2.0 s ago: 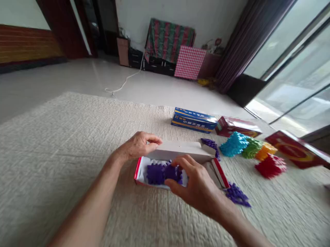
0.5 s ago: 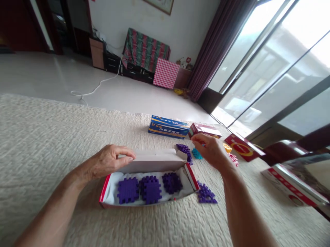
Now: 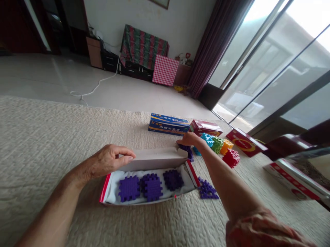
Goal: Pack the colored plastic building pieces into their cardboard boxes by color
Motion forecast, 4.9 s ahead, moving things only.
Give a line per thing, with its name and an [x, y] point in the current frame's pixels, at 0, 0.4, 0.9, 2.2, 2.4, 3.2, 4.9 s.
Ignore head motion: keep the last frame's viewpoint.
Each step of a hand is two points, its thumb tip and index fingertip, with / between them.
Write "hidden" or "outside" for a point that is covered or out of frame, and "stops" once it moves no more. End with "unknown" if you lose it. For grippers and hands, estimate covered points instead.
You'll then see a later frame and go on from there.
purple square building piece: [185, 143] [188, 140] [176, 176] [174, 180] [174, 180] [174, 180] hidden
purple square building piece: hidden hidden hidden [183, 148] [183, 147] [177, 158] [176, 182]
left hand: [131, 159]/[135, 160] [131, 159]/[135, 159] [131, 160]/[135, 158] [131, 158]/[135, 160] [132, 159]/[135, 159] [129, 159]/[133, 157] [125, 160]/[127, 165]

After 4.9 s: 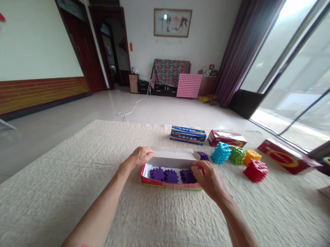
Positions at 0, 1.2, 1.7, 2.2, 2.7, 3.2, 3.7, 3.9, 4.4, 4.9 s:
purple square building piece: [203, 156] [202, 155] [202, 152] [175, 171] [174, 173] [174, 174] [174, 176] [175, 175] [175, 174] [171, 178]
left hand: [153, 154]/[154, 157] [156, 155]/[162, 156] stops
right hand: [195, 167]/[193, 167] [199, 153]/[202, 155] [201, 151]/[204, 152] [175, 173]/[176, 166] [174, 171]/[177, 169] [180, 168]/[180, 175] [179, 177]/[171, 170] [183, 177]/[170, 170] [180, 175]/[171, 169] [204, 151]/[202, 151]

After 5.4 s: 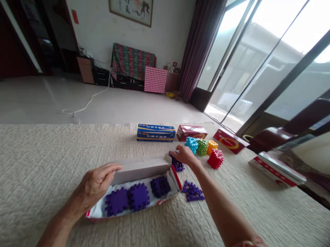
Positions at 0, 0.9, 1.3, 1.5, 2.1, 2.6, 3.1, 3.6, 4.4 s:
purple square building piece: [175, 156] [168, 176] [163, 182] [159, 185] [160, 186] [160, 186] [160, 186] hidden hidden
purple frame building piece: hidden hidden hidden hidden [176, 161] [176, 160] [182, 153] [162, 180] [161, 185]
right hand: [172, 152]/[176, 151] [162, 180]/[165, 171] [157, 185]/[163, 177] [162, 180]/[165, 175] [183, 162]/[180, 158] [173, 160]/[177, 158] [181, 155]/[181, 154] [164, 189]/[165, 185] [186, 165]/[184, 165]

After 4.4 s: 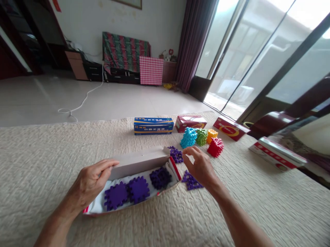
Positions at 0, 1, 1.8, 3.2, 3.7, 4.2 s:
purple frame building piece: [176, 154] [179, 153] [117, 187] [114, 192] stops
purple frame building piece: hidden hidden [167, 159] [177, 151] [177, 152] [165, 169]
left hand: [112, 167]/[118, 164] [110, 167]/[119, 164] [107, 165]/[118, 156] [109, 165]/[118, 159] stops
right hand: [185, 155]/[182, 156] [177, 156]/[182, 147] [113, 195]/[116, 180] [175, 154]/[178, 149] [172, 158]/[177, 152] [160, 171]/[162, 163]

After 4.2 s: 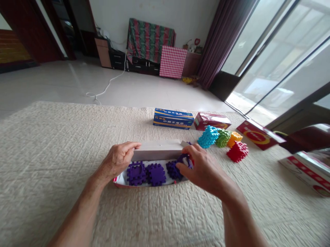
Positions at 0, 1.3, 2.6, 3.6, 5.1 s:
purple frame building piece: [186, 162] [136, 171] stops
purple frame building piece: hidden [188, 151] [193, 148] [173, 158] [155, 172]
right hand: [181, 163]/[183, 156] [146, 172]/[138, 166] [192, 154]/[191, 144] [165, 163]/[167, 153] [189, 149]/[190, 144]

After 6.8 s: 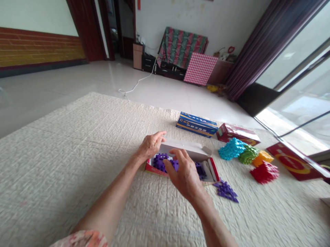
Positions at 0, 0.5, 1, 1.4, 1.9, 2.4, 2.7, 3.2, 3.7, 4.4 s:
purple triangular building piece: [226, 191] [226, 191] [226, 191] [226, 191] [232, 195] [232, 195] [246, 197] [171, 163] [165, 163] [165, 163]
right hand: [168, 161]/[168, 155] [171, 159]/[163, 155] [171, 158]/[163, 154] [241, 171]/[232, 166] [232, 202]/[226, 184] [232, 201]/[226, 189] [241, 195]/[239, 185] [170, 165]/[165, 157] [223, 167]/[220, 161] [231, 199]/[227, 183]

